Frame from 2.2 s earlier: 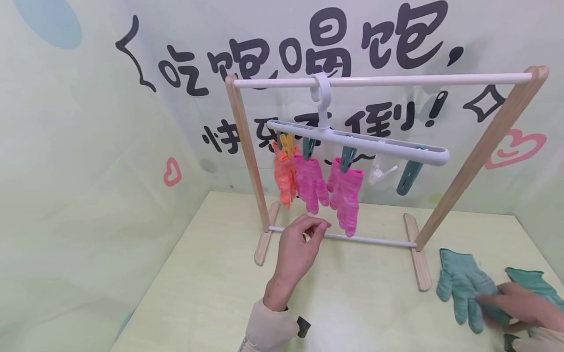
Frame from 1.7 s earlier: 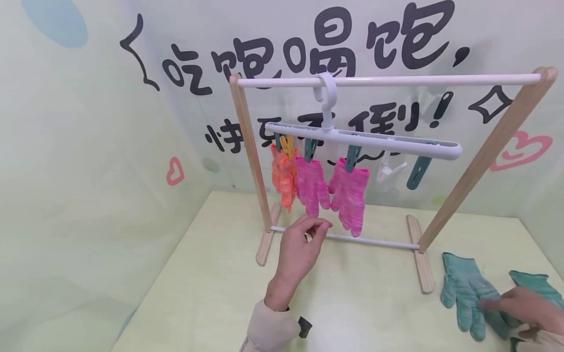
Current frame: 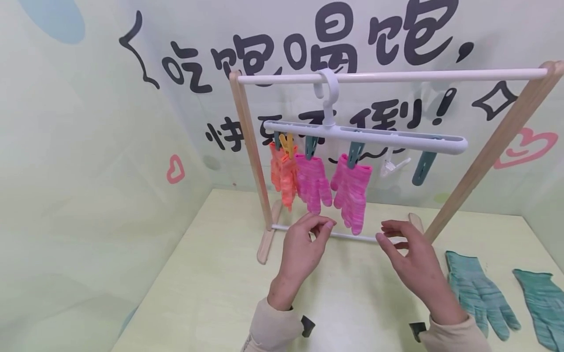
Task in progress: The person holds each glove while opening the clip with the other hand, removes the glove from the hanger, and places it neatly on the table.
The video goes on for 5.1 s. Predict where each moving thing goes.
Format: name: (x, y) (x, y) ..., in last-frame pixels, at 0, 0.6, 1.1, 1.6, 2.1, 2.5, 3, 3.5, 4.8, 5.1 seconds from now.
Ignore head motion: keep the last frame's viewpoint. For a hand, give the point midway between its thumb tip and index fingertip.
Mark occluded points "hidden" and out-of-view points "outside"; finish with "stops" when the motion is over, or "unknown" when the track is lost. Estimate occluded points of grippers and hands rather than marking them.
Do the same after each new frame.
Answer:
pink knit glove: (351, 191) (351, 191) (350, 190) (350, 192) (354, 196) (355, 198) (357, 201) (355, 203) stops
left hand: (326, 224) (324, 224) (326, 225) (327, 226) (323, 221) (326, 202) (331, 172) (336, 157) (350, 158) (351, 157)
right hand: (369, 229) (349, 212) (344, 202) (346, 206) (349, 208) (350, 210) (351, 212) (349, 213) (349, 216) (348, 218)

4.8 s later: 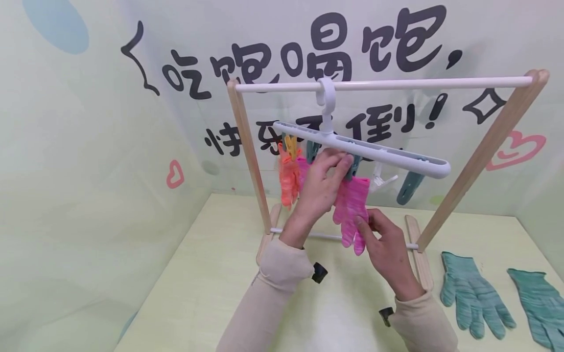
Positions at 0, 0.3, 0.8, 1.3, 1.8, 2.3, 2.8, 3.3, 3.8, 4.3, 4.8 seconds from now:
pink knit glove: (352, 208) (351, 208) (358, 239) (364, 243) (371, 252) (375, 268) (378, 291) (378, 293) (381, 291) (377, 289) (377, 289)
left hand: (346, 161) (346, 160) (345, 157) (347, 160) (341, 163) (335, 168) (334, 170) (335, 175) (328, 179) (326, 183) (320, 189)
right hand: (346, 218) (345, 219) (349, 228) (356, 235) (360, 244) (367, 260) (378, 283) (382, 288) (388, 280) (382, 279) (368, 291)

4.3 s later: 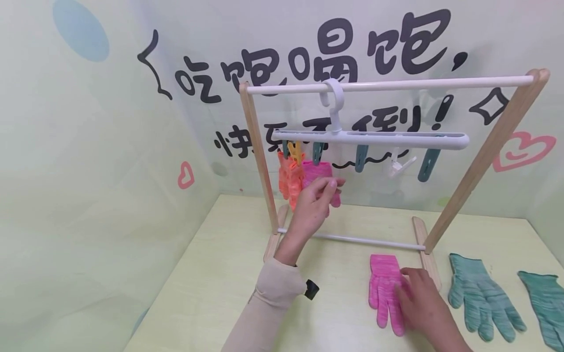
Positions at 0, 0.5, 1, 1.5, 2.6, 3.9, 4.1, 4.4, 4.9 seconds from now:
pink knit glove: (316, 173) (316, 173) (316, 173) (316, 173) (316, 173) (316, 192) (314, 194) (316, 196) (317, 201)
left hand: (333, 183) (327, 189) (320, 193) (316, 200) (317, 212) (301, 194) (298, 181) (301, 165) (308, 154)
right hand: (389, 279) (375, 291) (376, 288) (366, 266) (325, 204) (314, 195) (315, 196) (317, 197) (314, 201)

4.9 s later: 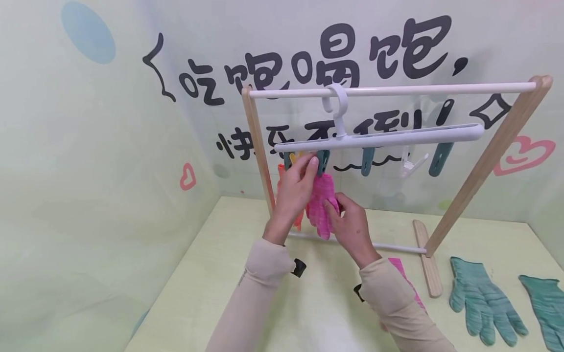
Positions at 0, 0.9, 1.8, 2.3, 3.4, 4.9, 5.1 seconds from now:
pink knit glove: (323, 203) (321, 205) (326, 218) (329, 234) (329, 277) (326, 288) (326, 288)
left hand: (310, 156) (316, 160) (314, 159) (311, 163) (302, 176) (285, 201) (283, 198)
right hand: (316, 203) (314, 206) (320, 218) (326, 236) (328, 268) (336, 280) (337, 280)

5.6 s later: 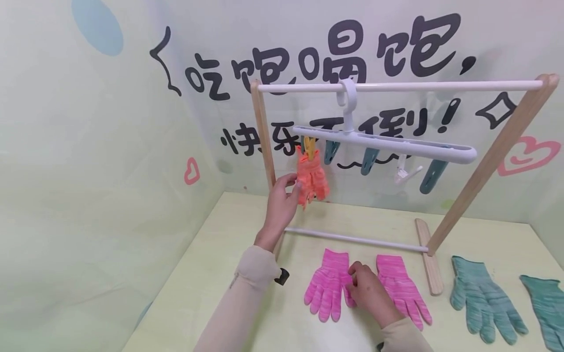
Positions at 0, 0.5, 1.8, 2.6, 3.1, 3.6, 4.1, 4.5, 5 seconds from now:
orange knit glove: (312, 178) (313, 179) (311, 190) (315, 198) (316, 200) (315, 201) (314, 204) (311, 217) (297, 237)
white clip hanger: (375, 142) (375, 142) (375, 142) (375, 142) (375, 142) (385, 135) stops
left hand: (291, 179) (296, 173) (299, 186) (301, 194) (302, 196) (302, 197) (302, 203) (295, 214) (281, 228)
right hand: (340, 279) (340, 281) (336, 251) (319, 181) (302, 167) stops

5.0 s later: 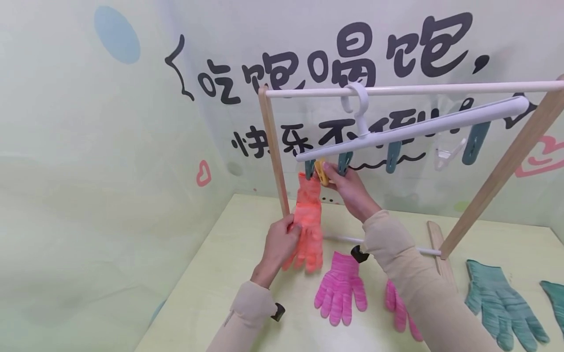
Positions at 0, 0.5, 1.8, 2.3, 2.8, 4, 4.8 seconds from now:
orange knit glove: (307, 238) (298, 260) (299, 281) stops
orange knit glove: (308, 191) (308, 191) (308, 191) (308, 191) (308, 191) (308, 191) (304, 169)
white clip hanger: (397, 133) (393, 137) (379, 144) stops
left hand: (290, 229) (285, 244) (286, 261) (285, 263) (285, 261) (293, 216) (302, 182)
right hand: (312, 166) (311, 170) (312, 175) (315, 176) (318, 179) (329, 213) (338, 225)

